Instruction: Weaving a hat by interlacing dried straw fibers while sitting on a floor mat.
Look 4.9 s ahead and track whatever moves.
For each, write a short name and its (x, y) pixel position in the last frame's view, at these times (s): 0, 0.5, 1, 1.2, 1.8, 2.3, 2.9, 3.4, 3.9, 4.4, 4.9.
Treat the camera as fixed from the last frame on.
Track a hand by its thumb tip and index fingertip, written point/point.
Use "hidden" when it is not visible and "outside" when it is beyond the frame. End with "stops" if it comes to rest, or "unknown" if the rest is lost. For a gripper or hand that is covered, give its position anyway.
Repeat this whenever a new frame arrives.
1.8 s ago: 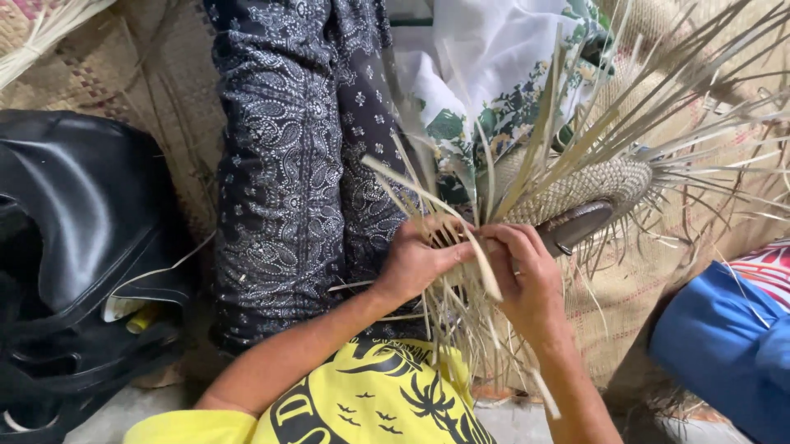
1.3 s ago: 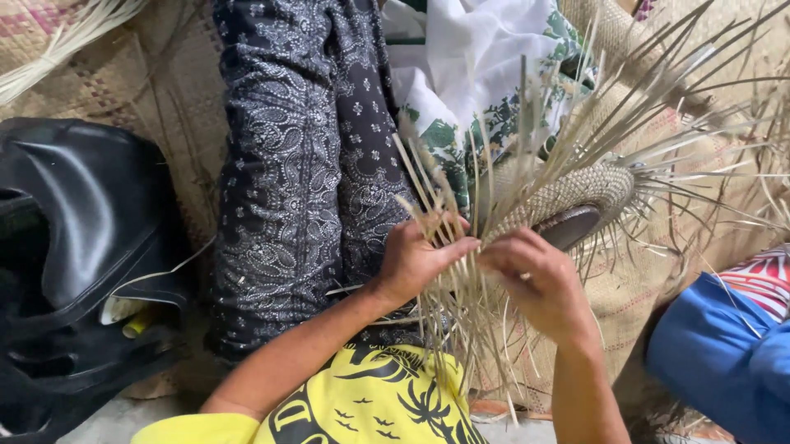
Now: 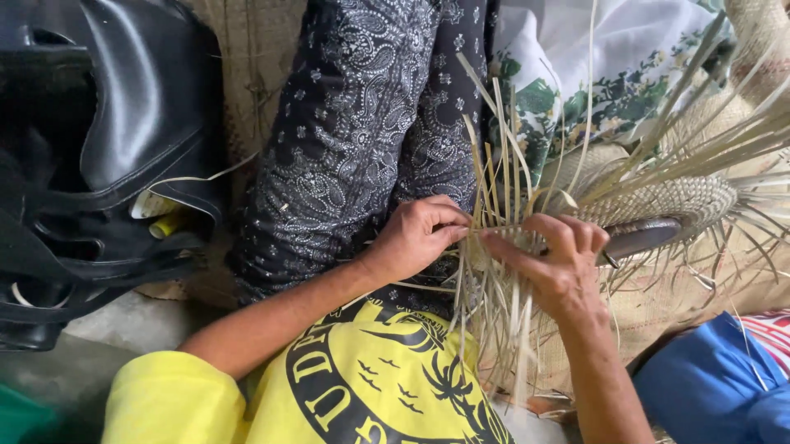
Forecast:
partly woven straw hat on wooden form: (617, 212) (623, 213) (630, 221) (625, 217) (626, 213) (630, 216) (639, 217) (637, 215) (641, 213) (641, 213) (647, 214)
left hand: (467, 232)/(474, 231) (468, 230)/(473, 233) (470, 244)/(489, 247) (477, 243)/(487, 242) (486, 241)/(473, 240) (490, 245)/(479, 242) (493, 245)/(493, 245) (497, 233)/(487, 242) (510, 242)/(503, 239) (512, 243)/(507, 239) (511, 236)/(517, 232)
right hand: (497, 241)/(482, 230) (487, 253)/(485, 245) (488, 258)/(480, 242) (489, 270)/(478, 253) (495, 235)/(503, 234) (506, 234)/(497, 227) (520, 244)/(508, 237) (515, 251)/(506, 245) (532, 234)/(520, 224) (530, 232)/(526, 221) (538, 248)/(535, 226)

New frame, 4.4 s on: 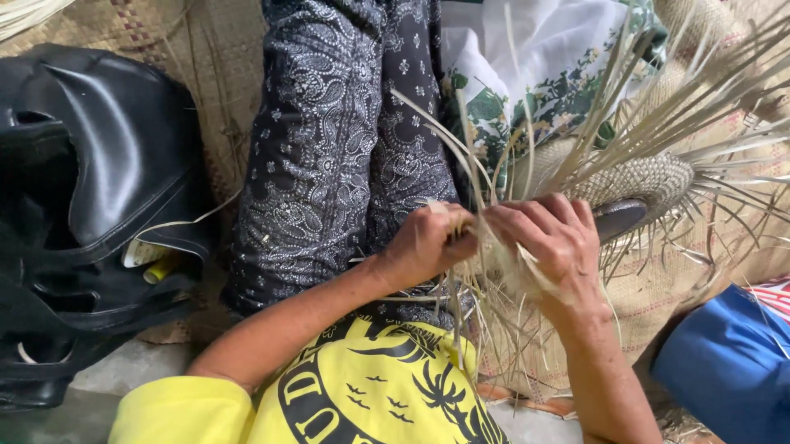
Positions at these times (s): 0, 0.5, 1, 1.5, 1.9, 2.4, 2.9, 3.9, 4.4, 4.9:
partly woven straw hat on wooden form: (590, 194) (596, 194) (592, 193) (597, 197) (592, 198) (588, 193) (603, 195) (613, 192) (618, 196) (628, 201)
left hand: (479, 240)/(475, 236) (479, 233)/(484, 229) (485, 227)/(491, 226) (500, 241)/(500, 231) (495, 234)/(490, 231) (501, 235)/(493, 227) (509, 240)/(499, 239) (515, 224)/(511, 218) (518, 225)/(515, 226) (535, 222)/(520, 208)
right hand: (491, 226)/(485, 217) (500, 240)/(495, 220) (510, 238)/(492, 231) (514, 228)/(504, 217) (515, 228)/(504, 213) (524, 227)/(519, 226) (540, 212)/(524, 205) (549, 212)/(554, 202) (535, 209)/(536, 222) (513, 244)/(497, 241)

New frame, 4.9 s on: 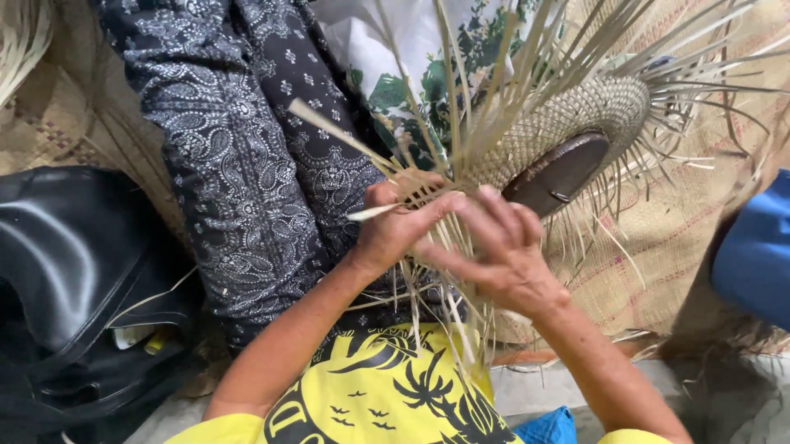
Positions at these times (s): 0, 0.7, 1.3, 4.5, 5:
partly woven straw hat on wooden form: (546, 150) (545, 156) (552, 149) (507, 137) (507, 137)
left hand: (459, 202)/(443, 190) (231, 207)/(222, 154) (404, 236)/(403, 232) outside outside
right hand: (452, 228)/(416, 238) (622, 351)/(589, 330) (465, 240)/(480, 226) unknown

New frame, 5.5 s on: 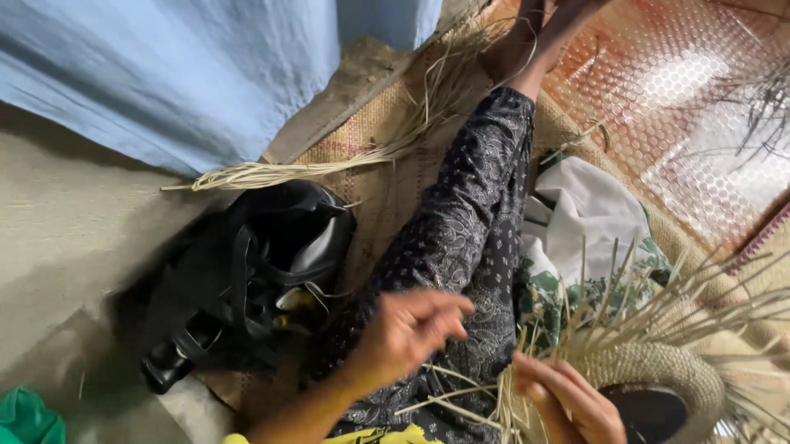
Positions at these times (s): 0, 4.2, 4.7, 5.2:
single long straw strand: hidden (324, 171) (299, 161) (404, 217)
left hand: (456, 319)/(466, 310) (280, 221)/(282, 206) (251, 216)/(256, 198) (403, 368)/(419, 362)

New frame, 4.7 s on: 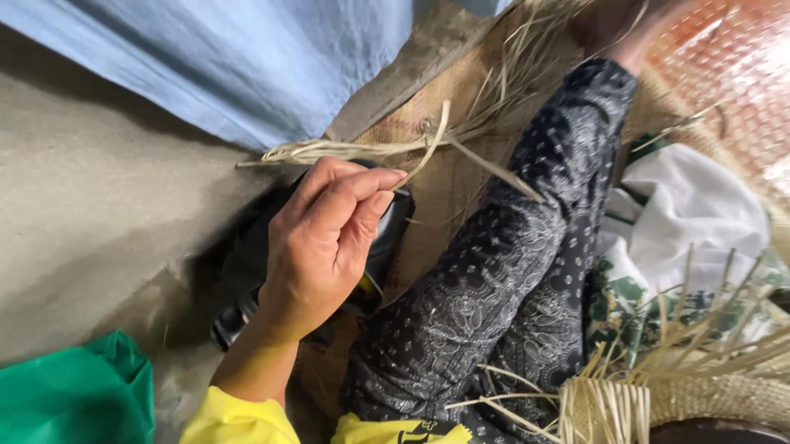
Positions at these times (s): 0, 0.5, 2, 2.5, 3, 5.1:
single long straw strand: (451, 141) (551, 221) (627, 284) hidden hidden outside
left hand: (386, 191)/(399, 173) (520, 386)/(545, 386) (458, 184)/(472, 171) (363, 97)/(375, 91) outside outside

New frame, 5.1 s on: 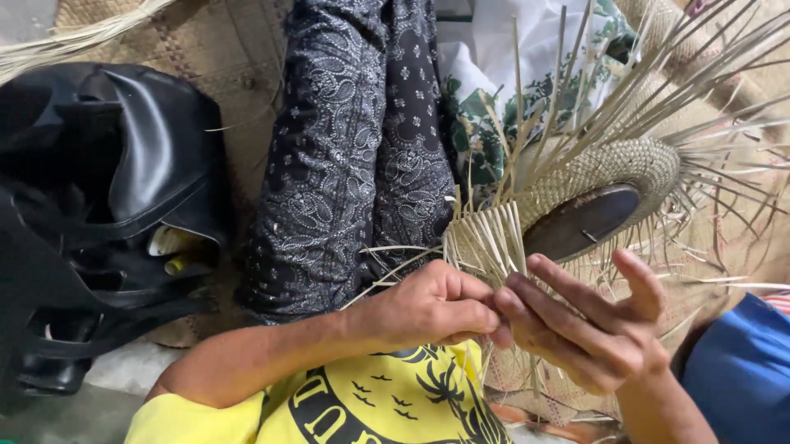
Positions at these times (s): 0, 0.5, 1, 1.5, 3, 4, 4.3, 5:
single long straw strand: (504, 318) (546, 288) (495, 244) (450, 259) (534, 200) hidden hidden hidden
left hand: (487, 323)/(498, 343) (426, 304)/(427, 319) (294, 244)/(295, 255) (418, 253)/(408, 275) (441, 223)/(443, 219) (449, 224)/(453, 225) (445, 231)/(450, 228) (454, 232)/(451, 232)
right hand: (505, 304)/(496, 306) (690, 273)/(683, 261) unknown

